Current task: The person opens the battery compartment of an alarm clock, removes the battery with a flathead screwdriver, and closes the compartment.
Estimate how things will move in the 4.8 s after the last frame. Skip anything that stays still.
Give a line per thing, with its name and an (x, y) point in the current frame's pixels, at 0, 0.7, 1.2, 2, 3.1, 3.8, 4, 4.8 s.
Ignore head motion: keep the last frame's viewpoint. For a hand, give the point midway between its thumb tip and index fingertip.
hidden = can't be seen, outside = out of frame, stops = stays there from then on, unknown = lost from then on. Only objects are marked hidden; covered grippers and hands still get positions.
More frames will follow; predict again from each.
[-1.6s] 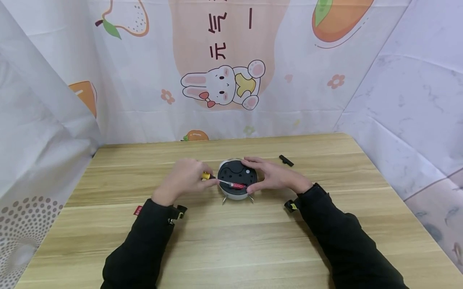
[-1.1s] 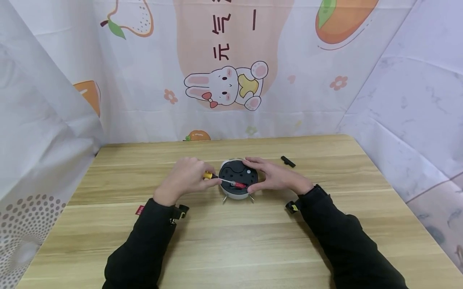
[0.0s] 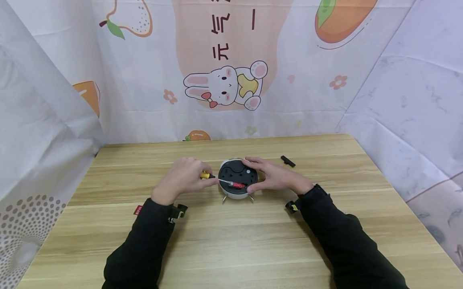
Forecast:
yellow-handled screwdriver: (209, 176) (208, 173) (207, 162) (200, 159) (195, 167) stops
left hand: (218, 181) (217, 178) (212, 165) (201, 159) (195, 168) (196, 169) stops

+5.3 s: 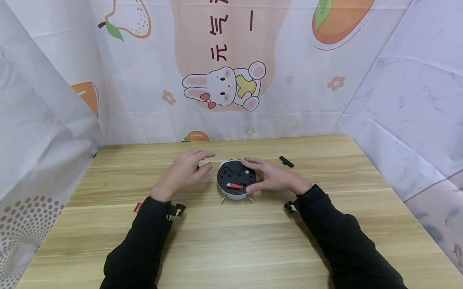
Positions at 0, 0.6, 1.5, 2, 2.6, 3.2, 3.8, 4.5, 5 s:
red battery: (234, 186) (234, 186) (235, 186) (235, 186) (232, 185) (227, 179) (214, 167) (208, 166) (208, 168)
left hand: (217, 162) (233, 184) (233, 187) (232, 188) (231, 186) (227, 179) (212, 167) (207, 166) (208, 169)

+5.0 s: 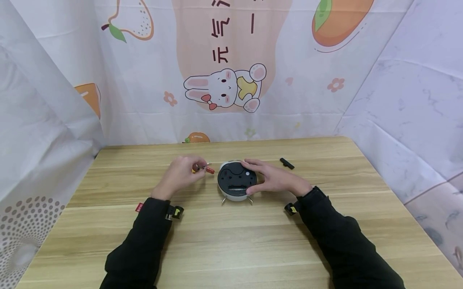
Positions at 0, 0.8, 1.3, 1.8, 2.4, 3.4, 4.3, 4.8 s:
left hand: (209, 170) (210, 172) (207, 176) (207, 179) stops

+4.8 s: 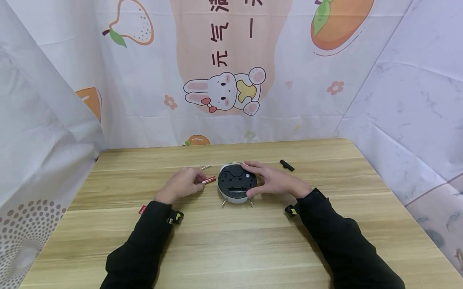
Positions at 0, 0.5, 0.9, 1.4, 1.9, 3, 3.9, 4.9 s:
left hand: (208, 184) (209, 184) (218, 173) (233, 178) (237, 185) stops

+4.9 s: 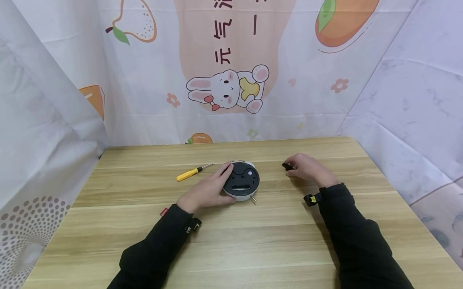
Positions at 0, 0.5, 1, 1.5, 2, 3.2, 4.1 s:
black battery cover: (288, 166) (287, 167) (286, 166) (286, 164) (284, 164) (253, 170) (242, 181)
right hand: (290, 169) (289, 170) (290, 168) (291, 167) (291, 165) (258, 172) (247, 183)

